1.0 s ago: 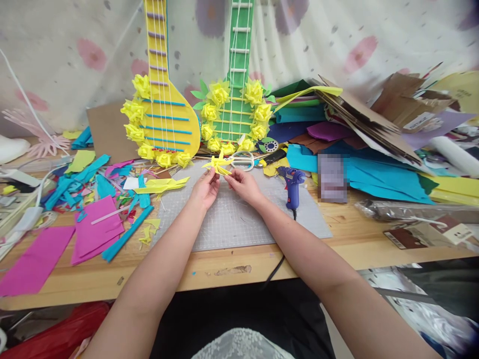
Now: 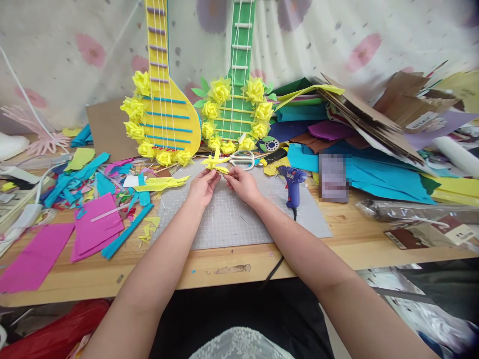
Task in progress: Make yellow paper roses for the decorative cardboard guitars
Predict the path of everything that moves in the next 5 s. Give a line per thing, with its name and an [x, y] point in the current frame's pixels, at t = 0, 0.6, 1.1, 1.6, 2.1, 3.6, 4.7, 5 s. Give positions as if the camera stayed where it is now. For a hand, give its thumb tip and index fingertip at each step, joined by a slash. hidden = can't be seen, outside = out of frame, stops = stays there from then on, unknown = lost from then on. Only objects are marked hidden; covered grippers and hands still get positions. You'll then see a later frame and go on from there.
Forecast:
yellow paper flower: [216, 163] [219, 165] [216, 167] [215, 166] [215, 166] [225, 164] [221, 170] [221, 170]
thin wooden stick: [225, 174] [225, 173] [223, 174] [221, 176] [221, 175] [230, 164] [226, 165] [226, 166]
left hand: [215, 171]/[212, 168] [211, 169]/[212, 169] [209, 167]/[210, 170] [210, 170]/[212, 170] [211, 169]/[211, 170] [225, 176]/[221, 173] [213, 173]/[213, 171] [213, 172]/[213, 170]
right hand: [224, 176]/[228, 179] [224, 176]/[229, 185] [222, 178]/[225, 186] [220, 179]/[223, 183] [220, 181]/[224, 184] [233, 168]/[232, 170] [229, 170]/[232, 176] [228, 171]/[232, 177]

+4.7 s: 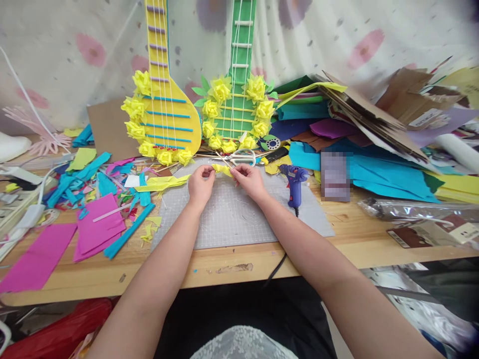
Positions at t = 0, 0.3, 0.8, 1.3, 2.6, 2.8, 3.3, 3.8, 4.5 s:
left hand: [214, 172]/[214, 170] [214, 171]/[214, 169] [217, 171]/[218, 163] [219, 173]/[222, 164] [222, 173]/[224, 166] [222, 174]/[224, 167] [225, 173]/[227, 170] stops
right hand: [230, 169]/[233, 176] [229, 171]/[233, 176] [236, 164]/[235, 167] [238, 164]/[234, 162] [234, 173]/[230, 168] stops

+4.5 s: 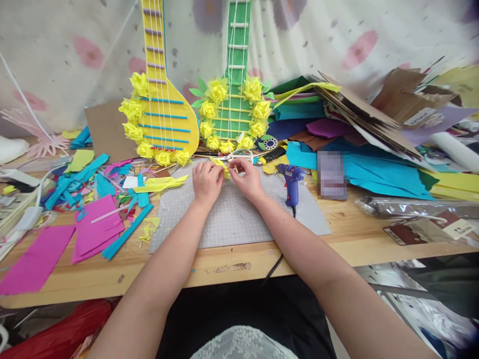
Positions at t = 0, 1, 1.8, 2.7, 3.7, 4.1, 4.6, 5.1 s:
yellow paper flower: [225, 172] [225, 172] [226, 172] [220, 158] [229, 161] [232, 163] [226, 157] [218, 162]
thin wooden stick: [225, 163] [227, 167] [230, 164] [232, 164] [236, 166] [235, 166] [233, 167] [216, 171]
left hand: [222, 172]/[223, 171] [224, 175]/[225, 168] [220, 175]/[224, 170] [213, 167]/[212, 168] [220, 169]/[224, 168] [222, 170]/[224, 169] [220, 167]/[221, 167] [215, 167]/[213, 167]
right hand: [232, 169]/[229, 166] [231, 170]/[229, 165] [230, 168]/[230, 164] [236, 164]/[240, 158] [228, 168]/[235, 161] [228, 166]/[234, 160] [234, 162]/[238, 160] [222, 174]/[223, 173]

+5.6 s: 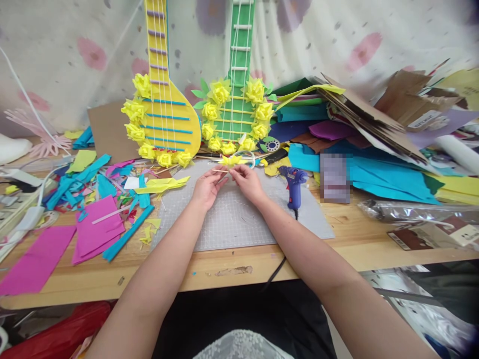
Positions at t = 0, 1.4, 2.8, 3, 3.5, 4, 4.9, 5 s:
yellow paper flower: [231, 162] [230, 168] [221, 167] [221, 162] [221, 157] [223, 157] [220, 160] [220, 160]
thin wooden stick: [223, 171] [230, 159] [223, 155] [226, 166] [226, 167] [224, 171] [228, 172] [228, 172]
left hand: [220, 176]/[221, 167] [217, 167]/[216, 165] [218, 170]/[218, 171] [214, 168]/[214, 168] [216, 170]/[217, 168] [221, 171]/[222, 169] [217, 169]/[215, 167] [217, 168]/[214, 167]
right hand: [229, 170]/[230, 174] [240, 174]/[230, 159] [229, 175]/[221, 164] [231, 174]/[223, 170] [230, 172]/[228, 173] [230, 170]/[230, 175] [227, 170]/[227, 179] [226, 170]/[227, 178]

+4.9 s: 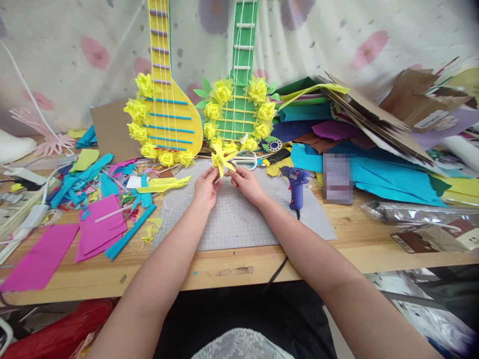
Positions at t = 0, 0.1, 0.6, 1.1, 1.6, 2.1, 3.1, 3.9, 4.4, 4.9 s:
right hand: [228, 169]/[229, 179] [228, 170]/[229, 178] [223, 177]/[229, 178] [222, 175]/[227, 181] [225, 173]/[224, 181] [225, 174]/[227, 179] [227, 174]/[226, 183] [226, 180]/[224, 180] stops

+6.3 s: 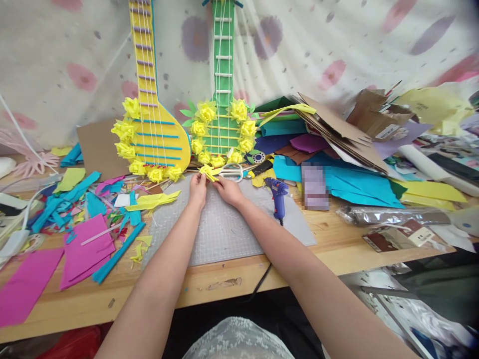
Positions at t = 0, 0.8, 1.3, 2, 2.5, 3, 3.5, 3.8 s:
yellow paper flower: [209, 173] [210, 176] [210, 176] [194, 171] [214, 179] [221, 169] [217, 177] [217, 176]
thin wooden stick: hidden hidden hidden [216, 178] [223, 178] [228, 164] [224, 173] [225, 172]
left hand: [206, 171]/[205, 174] [209, 178]/[205, 179] [205, 176]/[204, 179] [192, 173]/[191, 177] [212, 179]/[209, 181] [218, 180]/[215, 181] [213, 182]/[213, 176] [212, 181]/[214, 174]
right hand: [214, 183]/[213, 184] [214, 187]/[213, 186] [214, 188]/[212, 188] [221, 185]/[223, 187] [222, 178]/[227, 181] [228, 171]/[233, 175] [223, 176]/[229, 179] [224, 175]/[229, 178]

